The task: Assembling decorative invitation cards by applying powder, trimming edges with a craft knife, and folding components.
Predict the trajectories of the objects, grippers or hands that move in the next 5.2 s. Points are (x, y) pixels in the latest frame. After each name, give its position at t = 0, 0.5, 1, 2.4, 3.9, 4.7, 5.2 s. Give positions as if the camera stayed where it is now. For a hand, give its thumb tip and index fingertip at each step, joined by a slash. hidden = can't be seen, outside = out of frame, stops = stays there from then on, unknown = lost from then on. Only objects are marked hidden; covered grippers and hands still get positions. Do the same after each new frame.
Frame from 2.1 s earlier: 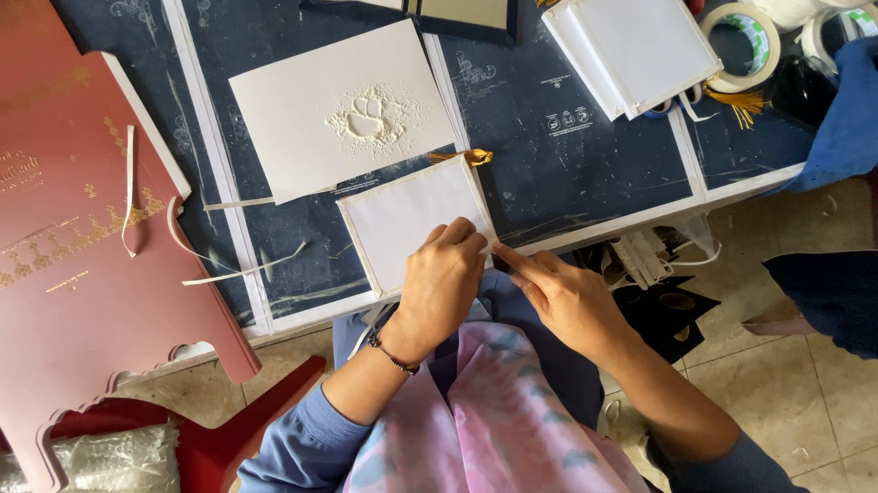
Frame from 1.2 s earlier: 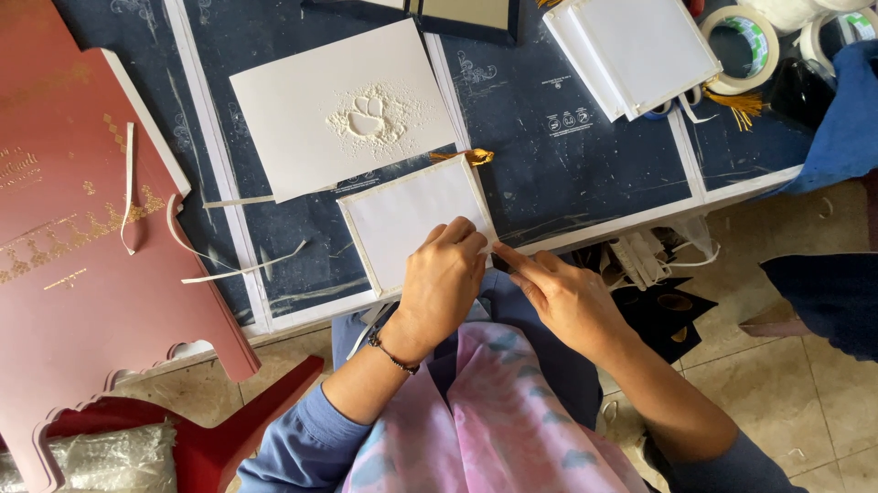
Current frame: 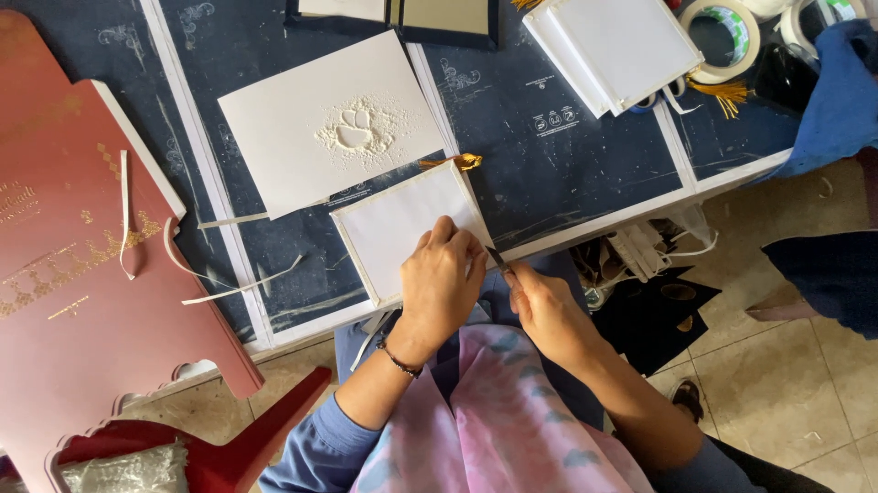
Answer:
white card booklet with gold tassel: (412, 231) (412, 232) (413, 233) (396, 248) stops
pink-handled craft knife: (519, 286) (515, 286) (515, 288) (440, 361) (396, 374) (489, 258) (545, 189)
white tape backing strip: hidden hidden hidden (328, 306) (213, 329) (254, 306) (246, 311)
left hand: (480, 258)/(471, 262) (479, 254)/(473, 263) (481, 264)/(472, 271) (320, 310)/(326, 314) (315, 383)/(315, 395) (264, 279)/(251, 261) (389, 312)/(347, 269)
right hand: (510, 282)/(502, 275) (506, 287)/(507, 282) (512, 296)/(505, 284) (455, 356)/(460, 368) (393, 333)/(384, 347) (476, 167)/(476, 128) (370, 178)/(370, 144)

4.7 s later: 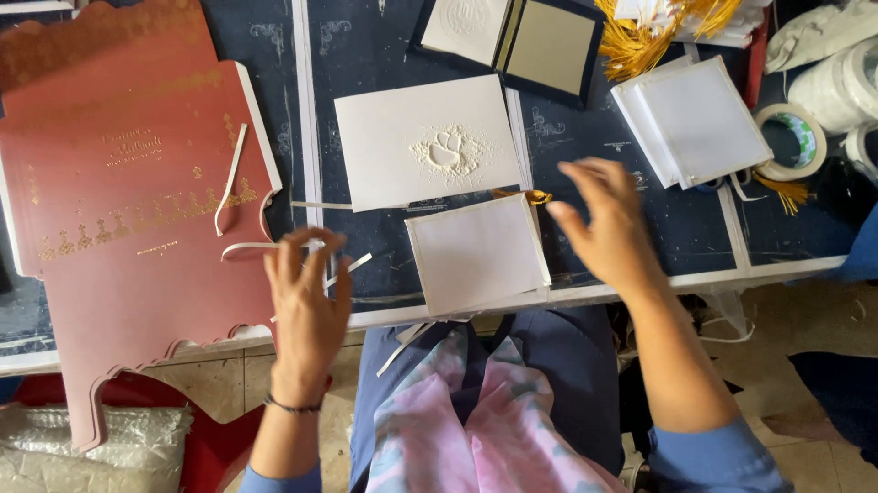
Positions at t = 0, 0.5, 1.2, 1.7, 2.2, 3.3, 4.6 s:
pink-handled craft knife: (573, 283) (636, 235) stops
left hand: (346, 259)/(341, 240) (446, 318)/(420, 268) (437, 305)/(421, 274) (437, 305)/(422, 280) (434, 305)/(426, 281) (419, 289)/(421, 286) (421, 289)/(425, 286)
right hand: (555, 203)/(562, 169) (453, 193)/(457, 164) (480, 325)/(453, 291) (469, 342)/(447, 302) (477, 330)/(446, 295) (575, 245)/(549, 216) (465, 353)/(466, 300)

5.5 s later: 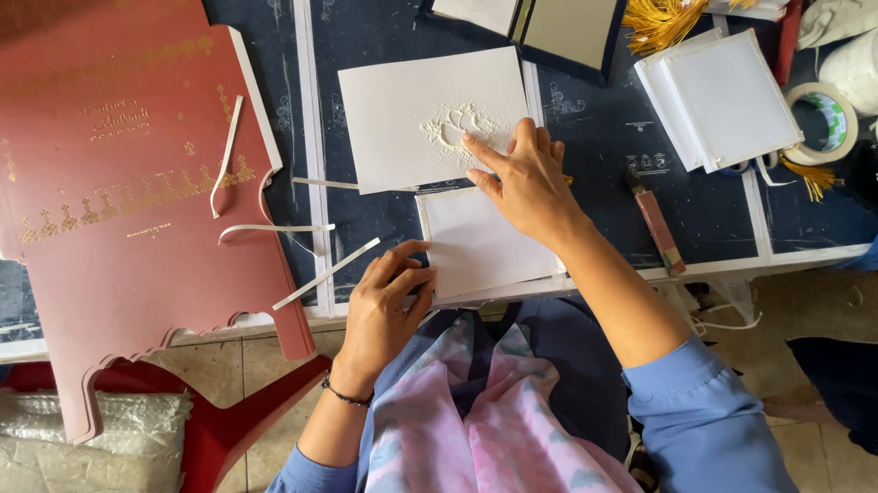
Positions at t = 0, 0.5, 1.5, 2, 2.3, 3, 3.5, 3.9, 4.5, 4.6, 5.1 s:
white card booklet with gold tassel: (490, 242) (489, 235) (496, 236) (496, 243) (511, 247) (774, 87) (758, 83) stops
left hand: (431, 279)/(432, 278) (432, 278)/(434, 274) (440, 278)/(438, 274) (443, 284)/(438, 273) (443, 288)/(440, 277) (433, 280)/(438, 267) (429, 237)/(430, 213) outside outside outside outside
right hand: (471, 173)/(466, 142) (572, 295)/(556, 254) (579, 304)/(585, 262) (551, 247)/(565, 228) (550, 249)/(547, 231) (795, 132)/(819, 100) (736, 185)/(744, 168) (619, 211)/(609, 216) (616, 218)/(609, 219) stops

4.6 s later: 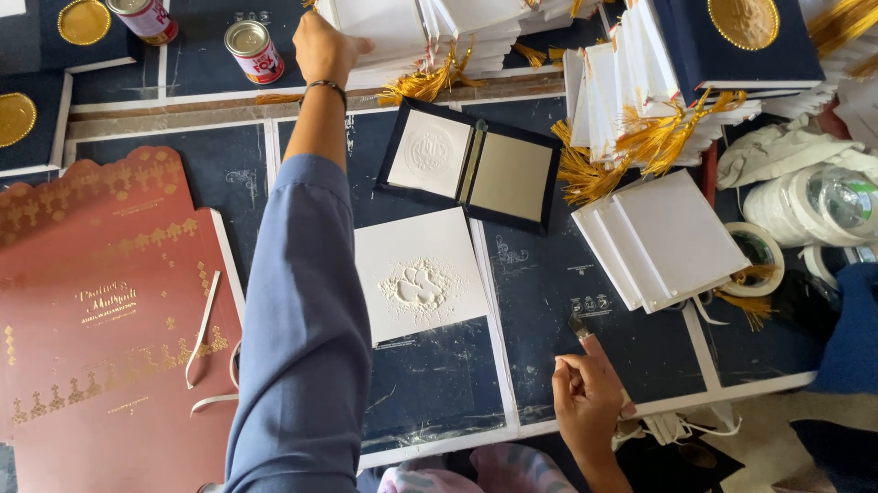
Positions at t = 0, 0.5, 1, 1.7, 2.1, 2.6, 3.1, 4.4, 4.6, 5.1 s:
white card booklet with gold tassel: (377, 16) (370, 18) (356, 22) (441, 262) (526, 462) (526, 468) (475, 416) (457, 413) (455, 416) (453, 420)
pink-handled craft knife: (602, 366) (602, 366) (602, 366) (602, 366) (602, 366) (602, 366) (602, 366) (596, 363) (588, 352) (532, 482)
left hand: (372, 46)/(325, 33) (333, 40)/(323, 45) (346, 48)/(312, 38) (381, 249)/(377, 237) (482, 479)/(468, 446) (464, 442)/(457, 425) (419, 461)/(424, 444) (413, 472)/(417, 471) (412, 475)/(415, 473) (405, 478)/(404, 483)
right hand: (561, 364)/(556, 363) (561, 364)/(556, 362) (559, 363)/(554, 364) (565, 361)/(556, 360) (549, 434)/(563, 394) (520, 447)/(513, 388) (446, 392)/(433, 351) (592, 370)/(598, 357) (578, 356)/(586, 341) (514, 480)/(511, 457)

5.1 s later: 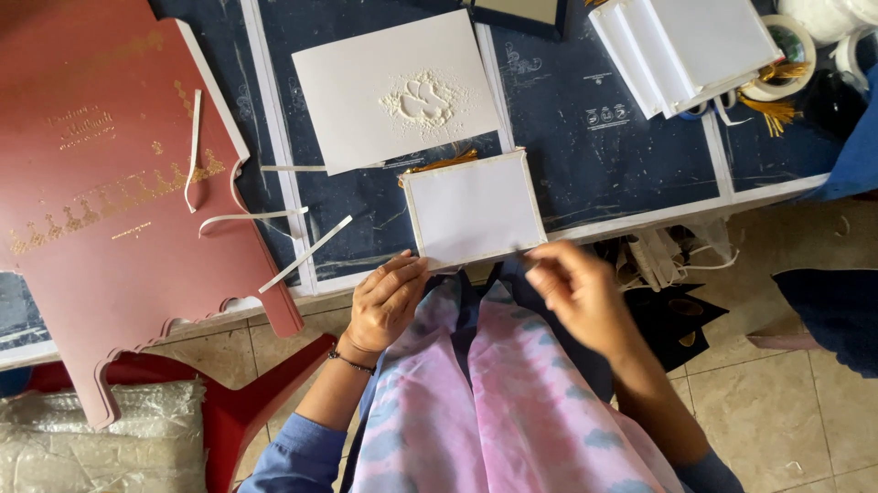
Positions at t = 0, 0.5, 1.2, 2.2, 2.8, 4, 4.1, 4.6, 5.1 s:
pink-handled craft knife: (551, 278) (574, 261) (564, 271) stops
left hand: (428, 272)/(427, 278) (431, 281)/(445, 267) (423, 271)/(448, 268) (419, 270)/(445, 268) (421, 271)/(446, 267) (510, 269)/(528, 250) stops
right hand: (535, 271)/(531, 252) (555, 254)/(542, 227) (552, 267)/(534, 239) stops

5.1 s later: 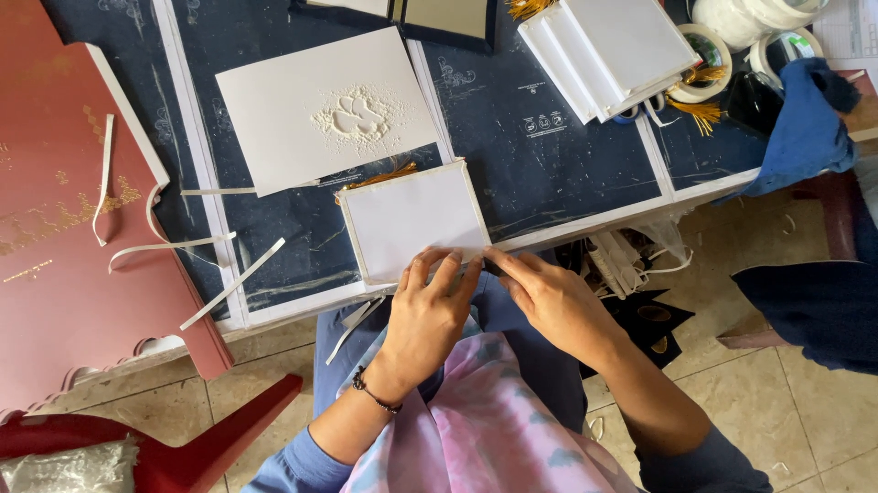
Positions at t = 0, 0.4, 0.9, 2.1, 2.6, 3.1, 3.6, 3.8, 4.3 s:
pink-handled craft knife: (516, 282) (517, 282) (517, 283) (519, 280) (523, 277) (520, 280) (556, 286) (543, 286) (515, 288)
left hand: (460, 285)/(477, 262) (461, 285)/(477, 262) (460, 285)/(476, 262) (461, 286)/(480, 261) (466, 288)/(481, 262) (476, 255)/(474, 249) stops
right hand: (504, 280)/(482, 252) (505, 279)/(483, 254) (505, 281)/(481, 252) (503, 264)/(475, 244) (506, 270)/(480, 244) (510, 270)/(491, 241) (528, 285)/(525, 256) (533, 278)/(520, 276) (510, 284)/(505, 291)

